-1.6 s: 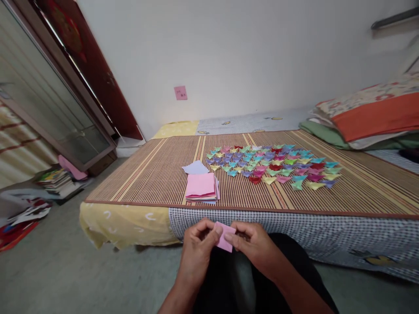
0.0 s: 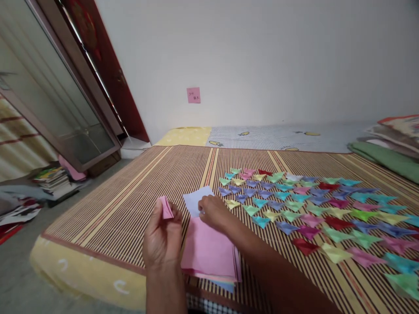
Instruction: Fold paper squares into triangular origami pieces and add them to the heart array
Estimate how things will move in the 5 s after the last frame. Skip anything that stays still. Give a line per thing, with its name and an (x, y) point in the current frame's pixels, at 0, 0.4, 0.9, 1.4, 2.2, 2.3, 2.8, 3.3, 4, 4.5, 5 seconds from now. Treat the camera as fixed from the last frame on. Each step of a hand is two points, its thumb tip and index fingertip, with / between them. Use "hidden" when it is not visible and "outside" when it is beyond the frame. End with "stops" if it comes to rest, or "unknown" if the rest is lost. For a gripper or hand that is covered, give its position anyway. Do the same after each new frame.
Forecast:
small pink folded paper: (166, 208) (168, 206) (167, 206) (183, 206) (257, 237) (258, 237) (266, 233) (254, 217) (256, 226) (249, 216) (251, 215)
light blue paper square: (196, 201) (196, 201) (199, 192) (213, 239) (231, 241) stops
left hand: (161, 203)/(161, 202) (160, 203)/(161, 201) (159, 202)/(161, 200) (180, 197)/(178, 199) (262, 224)/(253, 227) (260, 224)/(250, 223) (262, 239)/(270, 231) (251, 222)/(252, 212) (259, 225)/(263, 224) (246, 210)/(240, 213) (245, 210)/(247, 204)
right hand: (197, 212)/(198, 205) (201, 215)/(200, 207) (208, 200)/(207, 201) (198, 277)/(196, 271) (254, 221)/(255, 225) (255, 222)/(257, 228) (266, 216)/(269, 223) (266, 222)/(261, 215) (262, 218)/(259, 227) (259, 217)/(261, 225) (262, 215)/(263, 223)

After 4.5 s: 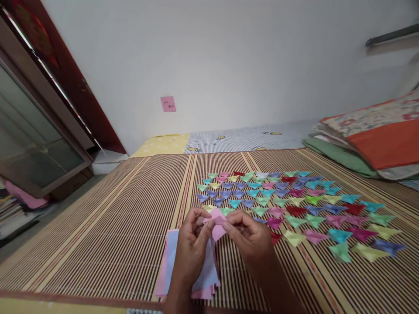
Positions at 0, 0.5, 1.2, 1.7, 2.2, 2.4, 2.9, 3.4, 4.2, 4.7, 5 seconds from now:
small pink folded paper: (217, 223) (218, 222) (224, 225) (228, 229) (227, 225) (225, 225) (225, 228) (226, 224) (223, 213) (237, 218) (245, 221)
left hand: (213, 218)/(210, 221) (213, 218)/(216, 212) (222, 218)/(220, 212) (227, 222)/(223, 212) (224, 219)/(226, 224) (220, 219)/(222, 224) (222, 219)/(222, 225) (224, 223)/(219, 230) (219, 216)/(217, 225) (232, 223)/(232, 235) (237, 226)/(237, 239)
right hand: (225, 222)/(227, 230) (227, 220)/(228, 228) (230, 217)/(234, 228) (229, 217)/(229, 222) (228, 218)/(227, 222) (229, 217)/(229, 224) (232, 220)/(232, 230) (226, 223)/(228, 228) (225, 222)/(229, 233) (232, 215)/(231, 223) (233, 215)/(235, 220)

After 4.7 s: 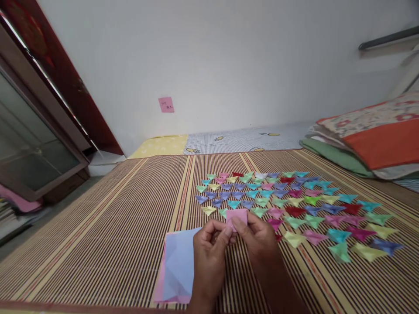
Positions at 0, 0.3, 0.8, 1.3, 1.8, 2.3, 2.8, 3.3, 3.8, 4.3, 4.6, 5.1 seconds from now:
small pink folded paper: (237, 219) (246, 222) (222, 211) (223, 220) (220, 226) (219, 229) (216, 231) (214, 233) (218, 226) (219, 230) stops
left hand: (233, 224)/(232, 237) (238, 228)/(237, 240) (221, 218)/(221, 228) (221, 220)/(219, 214) (221, 233)/(217, 222) (219, 234)/(219, 222) (214, 226)/(216, 220) (214, 224)/(214, 219) (220, 231)/(220, 225) (222, 226)/(218, 232) (218, 227)/(215, 237) (220, 225)/(214, 227)
right hand: (232, 216)/(231, 224) (234, 216)/(235, 221) (229, 216)/(232, 222) (232, 220)/(223, 223) (229, 228)/(222, 228) (227, 231)/(215, 227) (226, 233)/(213, 236) (219, 236)/(211, 239) (221, 226)/(219, 237) (222, 225)/(224, 238) (220, 226)/(222, 238) (222, 225)/(218, 219)

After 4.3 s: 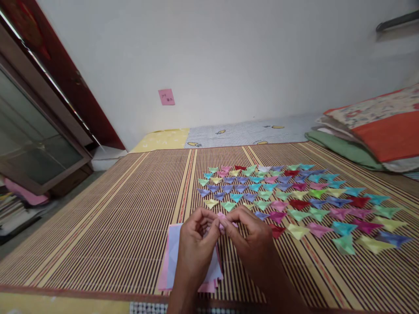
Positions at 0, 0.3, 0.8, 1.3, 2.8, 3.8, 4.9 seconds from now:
small pink folded paper: (222, 222) (221, 223) (224, 222) (228, 223) (219, 215) stops
left hand: (225, 218)/(220, 224) (221, 219)/(218, 229) (223, 218)/(216, 220) (236, 223)/(231, 226) (214, 210)/(217, 224) (218, 212)/(220, 221) (219, 212)/(224, 216)
right hand: (225, 217)/(227, 230) (223, 218)/(225, 230) (225, 217)/(221, 211) (234, 213)/(233, 220) (231, 219)/(229, 223) (232, 216)/(227, 222) (231, 217)/(225, 219)

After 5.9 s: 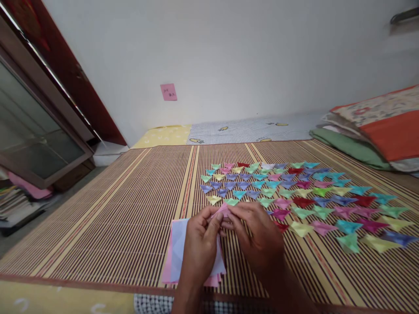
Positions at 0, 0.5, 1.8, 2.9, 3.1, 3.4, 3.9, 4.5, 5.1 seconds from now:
small pink folded paper: (223, 211) (221, 213) (219, 214) (226, 209) (226, 211) (231, 219) (233, 218) (228, 217) (229, 214)
left hand: (225, 210)/(231, 215) (221, 210)/(227, 217) (218, 209)/(221, 220) (223, 210)/(222, 217) (225, 210)/(226, 220) (227, 213)/(234, 229) (230, 215)/(230, 221) (231, 216)/(236, 217) (227, 216)/(233, 200)
right hand: (234, 214)/(227, 210) (232, 215)/(230, 220) (224, 220)/(222, 227) (230, 214)/(232, 225) (228, 214)/(229, 226) (235, 212)/(237, 227) (236, 205)/(238, 222) (233, 207)/(232, 216) (235, 215)/(230, 210)

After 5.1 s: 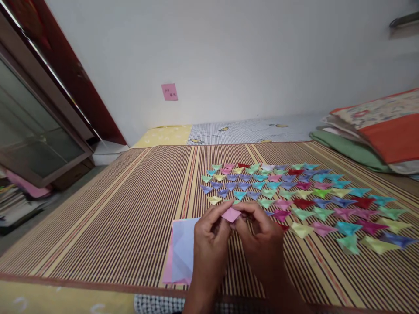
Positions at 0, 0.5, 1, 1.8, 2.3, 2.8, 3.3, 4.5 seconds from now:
small pink folded paper: (231, 215) (227, 211) (238, 219) (237, 222) (235, 217) (227, 211) (225, 214) (226, 218)
left hand: (229, 216)/(235, 201) (233, 215)/(225, 195) (248, 224)/(246, 233) (234, 213)/(242, 234) (237, 223)/(237, 219) (229, 217)/(227, 212) (225, 214)/(225, 218) (228, 213)/(226, 220)
right hand: (237, 215)/(232, 211) (236, 211)/(236, 209) (242, 209)/(241, 216) (236, 207)/(236, 217) (237, 210)/(241, 212) (233, 215)/(230, 215) (230, 215)/(231, 221) (227, 215)/(233, 218)

